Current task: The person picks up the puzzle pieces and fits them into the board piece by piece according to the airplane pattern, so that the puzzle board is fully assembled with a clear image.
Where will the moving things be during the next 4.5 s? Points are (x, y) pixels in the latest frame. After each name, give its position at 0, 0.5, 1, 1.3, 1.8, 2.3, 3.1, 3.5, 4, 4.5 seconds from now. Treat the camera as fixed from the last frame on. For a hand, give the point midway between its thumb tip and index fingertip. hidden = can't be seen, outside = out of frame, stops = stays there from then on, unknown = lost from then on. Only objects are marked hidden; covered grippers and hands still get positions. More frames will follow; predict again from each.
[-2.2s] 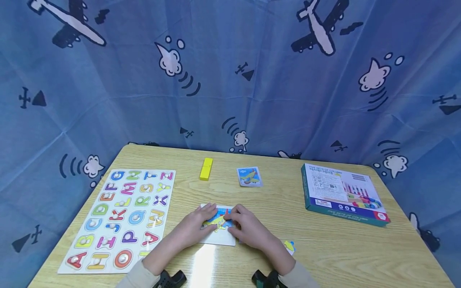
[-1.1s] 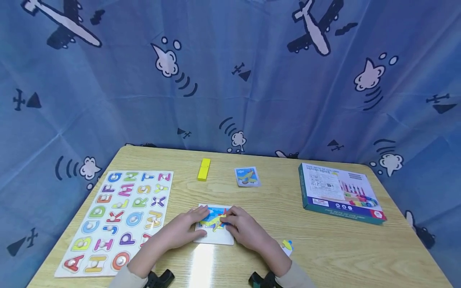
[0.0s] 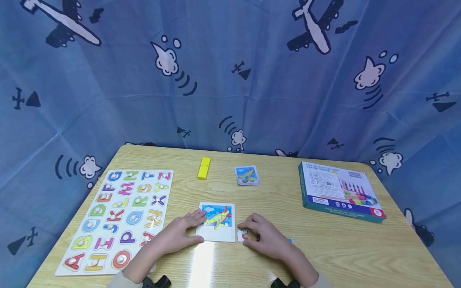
white puzzle piece with red propeller: (243, 235) (242, 235) (236, 234) (227, 233) (208, 233) (202, 232) (202, 233) stops
right hand: (248, 233) (248, 234) (242, 232) (233, 231) (216, 231) (210, 232) (211, 231) (213, 231) (236, 230) (262, 236)

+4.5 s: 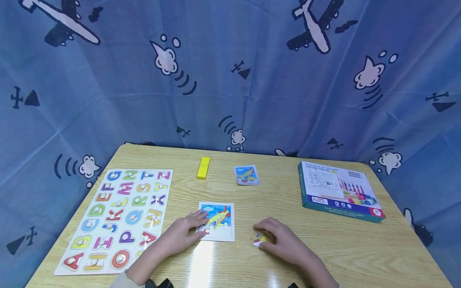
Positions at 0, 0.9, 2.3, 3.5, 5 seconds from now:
puzzle piece with airplane wheels: (259, 239) (258, 240) (217, 233) stops
right hand: (261, 235) (263, 240) (224, 230) (220, 230) (256, 231)

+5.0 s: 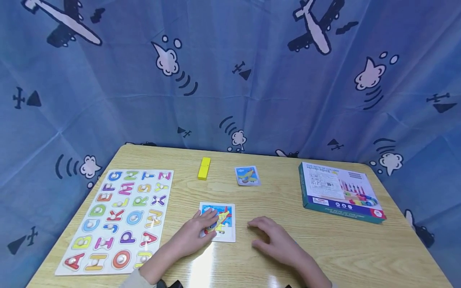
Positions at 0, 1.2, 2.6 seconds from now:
puzzle piece with yellow wing tip: hidden (286, 245) (235, 230)
right hand: (256, 232) (289, 244) (242, 230)

